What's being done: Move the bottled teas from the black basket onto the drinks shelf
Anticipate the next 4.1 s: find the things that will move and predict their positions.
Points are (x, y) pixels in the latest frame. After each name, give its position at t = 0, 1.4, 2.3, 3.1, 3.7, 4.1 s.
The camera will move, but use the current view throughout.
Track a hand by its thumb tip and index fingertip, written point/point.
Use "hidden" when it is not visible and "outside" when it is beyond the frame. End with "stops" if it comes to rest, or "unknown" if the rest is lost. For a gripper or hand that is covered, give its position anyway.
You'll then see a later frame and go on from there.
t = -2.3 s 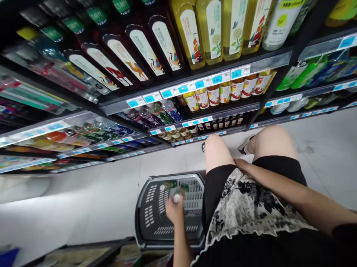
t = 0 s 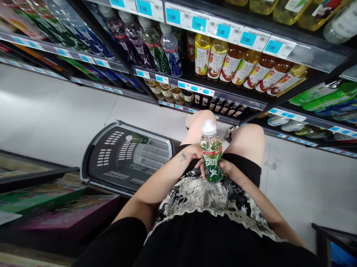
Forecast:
green-label bottle with white cap: (211, 153) (212, 153) (212, 153) (211, 152) (213, 146) (212, 144)
right hand: (222, 164)/(201, 170) (223, 164)/(199, 167) (222, 164)/(199, 168) (221, 163)/(200, 167) (221, 153)/(202, 160) (219, 149)/(202, 159)

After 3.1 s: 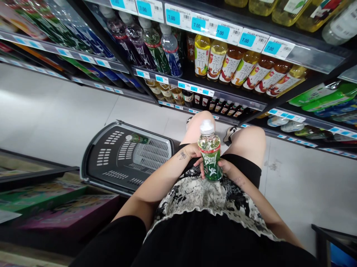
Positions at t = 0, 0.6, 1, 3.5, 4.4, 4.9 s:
green-label bottle with white cap: (210, 152) (212, 146) (211, 144) (179, 59) hidden hidden
right hand: (220, 163)/(199, 167) (220, 153)/(201, 160) (218, 149)/(201, 159) unknown

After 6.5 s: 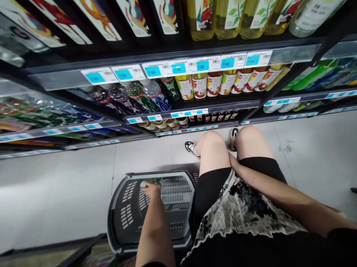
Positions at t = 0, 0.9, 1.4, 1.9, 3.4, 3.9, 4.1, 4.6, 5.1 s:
green-label bottle with white cap: hidden hidden hidden (173, 199) (232, 169) (230, 170) (229, 170) (229, 170) (232, 172)

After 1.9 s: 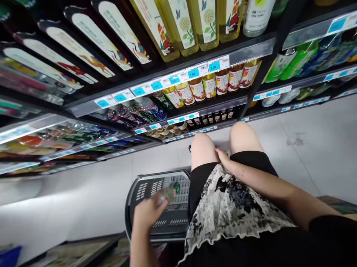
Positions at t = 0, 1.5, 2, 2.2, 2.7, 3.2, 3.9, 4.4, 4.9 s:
green-label bottle with white cap: (169, 194) (213, 163) (214, 165) (213, 165) (212, 165) (213, 167) (212, 167) (218, 161) (218, 157)
left hand: (164, 198)/(161, 191) (205, 157)/(212, 145) unknown
right hand: (215, 149)/(214, 148) (223, 181)/(212, 179) (222, 170)/(213, 175) (222, 171)/(213, 176) (221, 172)/(212, 174) (220, 169)/(209, 174) (219, 171)/(210, 174) (220, 148)/(217, 172) (218, 146)/(214, 165)

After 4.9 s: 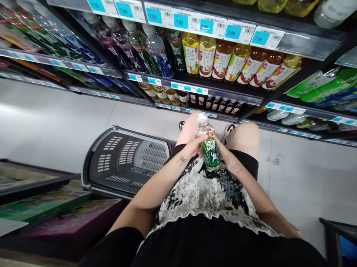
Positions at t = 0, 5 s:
green-label bottle with white cap: (209, 144) (226, 153)
left hand: (208, 136)/(211, 133) (236, 144)/(230, 135)
right hand: (212, 134)/(200, 150) (223, 139)/(212, 154)

